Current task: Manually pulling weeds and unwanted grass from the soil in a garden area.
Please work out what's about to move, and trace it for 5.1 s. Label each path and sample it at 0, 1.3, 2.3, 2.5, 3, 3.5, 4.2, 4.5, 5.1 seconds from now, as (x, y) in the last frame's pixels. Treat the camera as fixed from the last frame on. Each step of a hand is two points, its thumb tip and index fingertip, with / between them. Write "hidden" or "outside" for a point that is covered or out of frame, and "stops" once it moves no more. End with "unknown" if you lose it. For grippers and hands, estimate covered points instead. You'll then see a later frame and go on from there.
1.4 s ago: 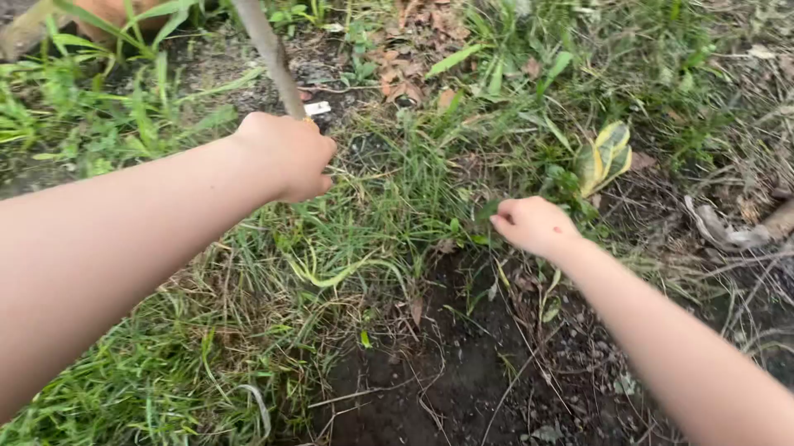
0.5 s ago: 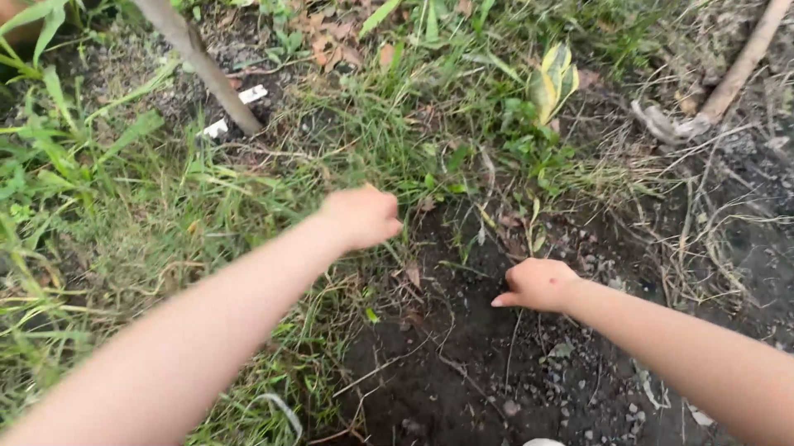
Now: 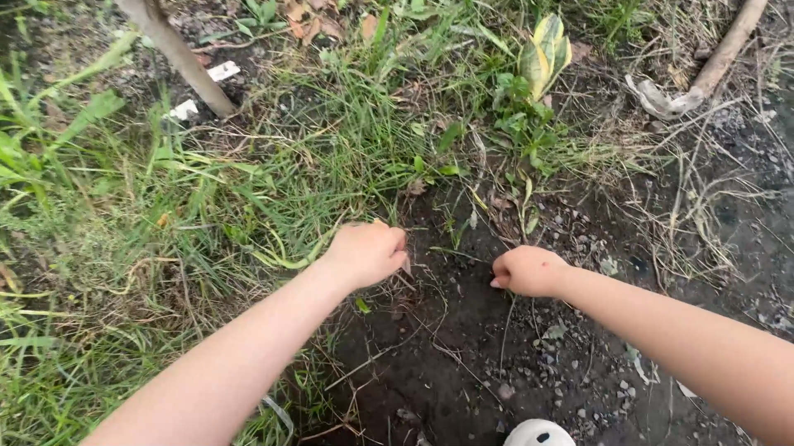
left hand: (399, 255)/(391, 255) (413, 218)/(410, 220) (430, 240)/(429, 225) (435, 242)/(426, 219) (426, 237)/(419, 236) (432, 211)/(435, 198) (391, 192)/(408, 198) (380, 229)/(393, 209) (393, 238)/(384, 214)
right hand: (498, 288)/(510, 286) (540, 263)/(542, 264) (477, 211)/(489, 224) (499, 217)/(506, 228) (429, 255)/(448, 245) (483, 207)/(489, 218) (444, 249)/(445, 255) (489, 235)/(493, 229) (469, 244)/(468, 247)

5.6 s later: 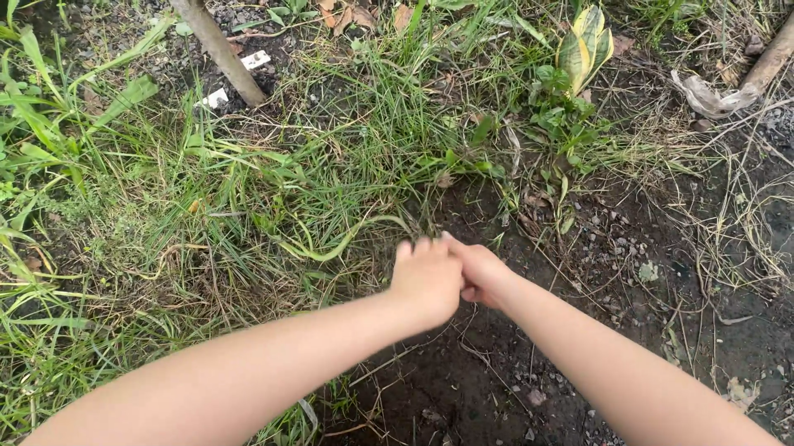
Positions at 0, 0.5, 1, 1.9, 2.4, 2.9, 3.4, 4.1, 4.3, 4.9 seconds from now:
left hand: (459, 280)/(452, 279) (429, 252)/(440, 226) (454, 260)/(447, 263) (412, 256)/(407, 235) (419, 274)/(404, 272) (377, 203)/(369, 208) (381, 208)/(374, 208) (372, 192)/(367, 196) (371, 191)/(365, 197) (376, 192)/(371, 200)
right hand: (445, 238)/(442, 265) (471, 263)/(472, 275) (447, 240)/(443, 262) (527, 240)/(536, 228) (444, 265)/(450, 263) (512, 228)/(508, 242) (509, 223)/(526, 223) (465, 197)/(474, 205) (514, 191)/(527, 204) (465, 201)/(473, 204)

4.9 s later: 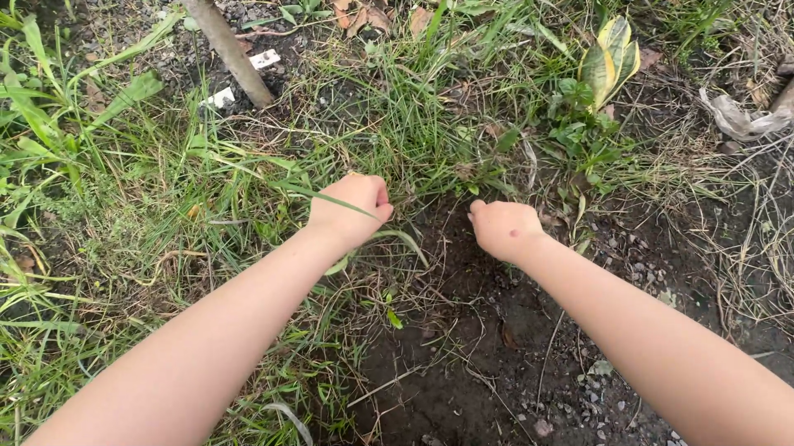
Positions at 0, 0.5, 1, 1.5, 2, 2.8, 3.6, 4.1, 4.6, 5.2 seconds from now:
long thin dry stem: hidden hidden hidden hidden hidden (405, 374) (490, 260) (466, 303) (512, 309) (537, 324)
left hand: (385, 208)/(379, 215) (387, 226)/(380, 230) (425, 348)/(389, 340) (336, 336)/(345, 316) (329, 358)/(329, 378) (293, 308)/(298, 304) (366, 435)/(324, 400) (364, 387)/(349, 401) (472, 283)/(479, 274) (536, 303)/(534, 281)
right hand: (477, 215)/(485, 218) (538, 201)/(548, 227) (469, 345)/(479, 329) (403, 355)/(429, 342) (372, 340)/(381, 375) (436, 345)/(448, 362) (496, 299)/(487, 289) (487, 340)/(486, 335) (593, 352)/(594, 345) (634, 272)/(652, 276)

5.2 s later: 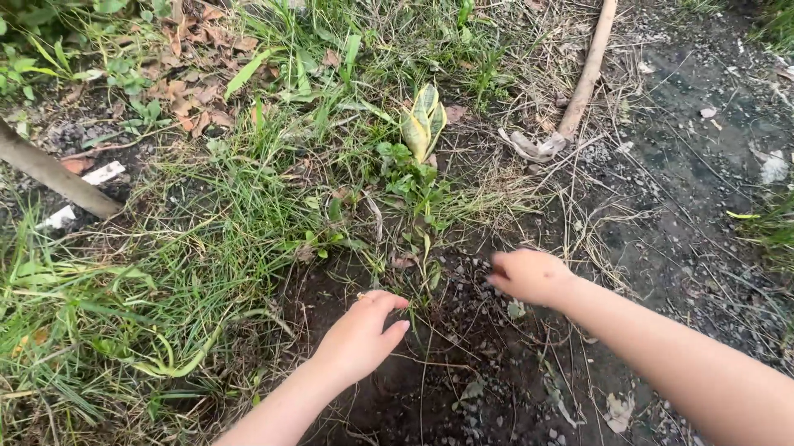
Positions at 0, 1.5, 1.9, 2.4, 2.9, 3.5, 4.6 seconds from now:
leafy green weed clump: hidden (338, 223) (338, 223) (338, 223) (349, 220) (424, 176) hidden
left hand: (400, 326)/(401, 307) (351, 320)/(355, 307) (340, 318)/(343, 307) (336, 320)/(340, 307) (323, 323)/(327, 311) (228, 346)/(211, 361) (189, 347)/(172, 306)
right hand: (491, 279)/(507, 279) (407, 238)/(432, 226) (427, 209)/(432, 223) (423, 193)/(431, 209) (372, 233)/(370, 221) (455, 170)/(458, 156) (243, 205)/(230, 210)

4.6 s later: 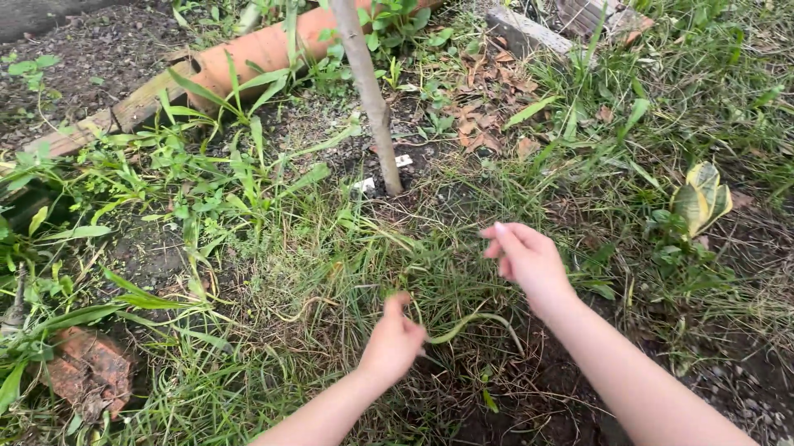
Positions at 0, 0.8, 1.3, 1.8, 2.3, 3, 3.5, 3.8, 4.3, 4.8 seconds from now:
left hand: (415, 333)/(403, 293) (472, 350)/(482, 347) outside/(456, 418) (391, 416)/(393, 414) (375, 415)/(389, 412) (355, 429)/(356, 413) outside outside outside outside
right hand: (498, 233)/(483, 233) (483, 324)/(480, 334) (533, 320)/(531, 325) outside outside outside (478, 409)/(493, 431) outside outside outside

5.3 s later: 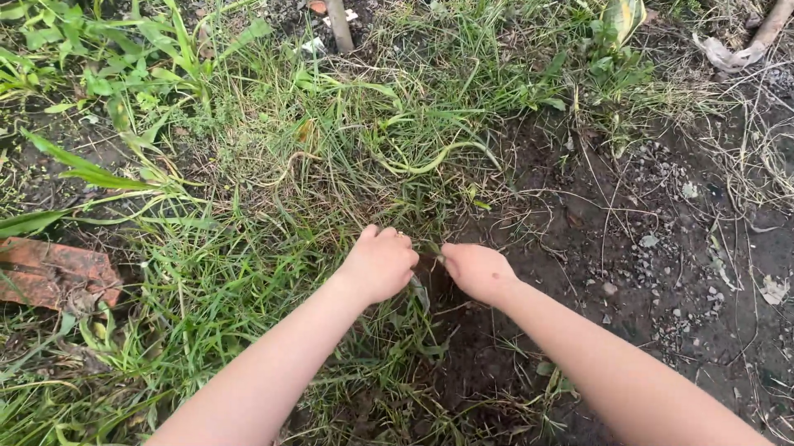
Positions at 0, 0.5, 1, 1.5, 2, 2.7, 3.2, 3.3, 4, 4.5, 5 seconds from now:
pale grey curved strip: (419, 290) (419, 290) (419, 290) (419, 290) (419, 290) (407, 301) (408, 297) (409, 297) (401, 293) stops
small tuft of grass: hidden hidden hidden hidden (430, 246) (421, 252) (448, 262) (454, 263) hidden hidden hidden
left hand: (406, 269)/(407, 266) (401, 269)/(402, 263) (397, 268)/(401, 267) (388, 263)/(401, 268) (389, 266)/(403, 276) (394, 290)/(404, 296) (393, 283)/(406, 291) (394, 283)/(407, 291) (363, 267)/(379, 275) (367, 261)/(379, 264) (366, 263)/(378, 266)
right hand: (451, 262)/(451, 266) (497, 206)/(501, 216) (425, 242)/(449, 236) (446, 228)/(451, 234) (506, 178)/(500, 188) (441, 252)/(442, 252) (469, 261)/(473, 259) (476, 258)/(477, 264) (462, 251)/(460, 248) (440, 228)/(444, 221) (488, 159)/(494, 158)

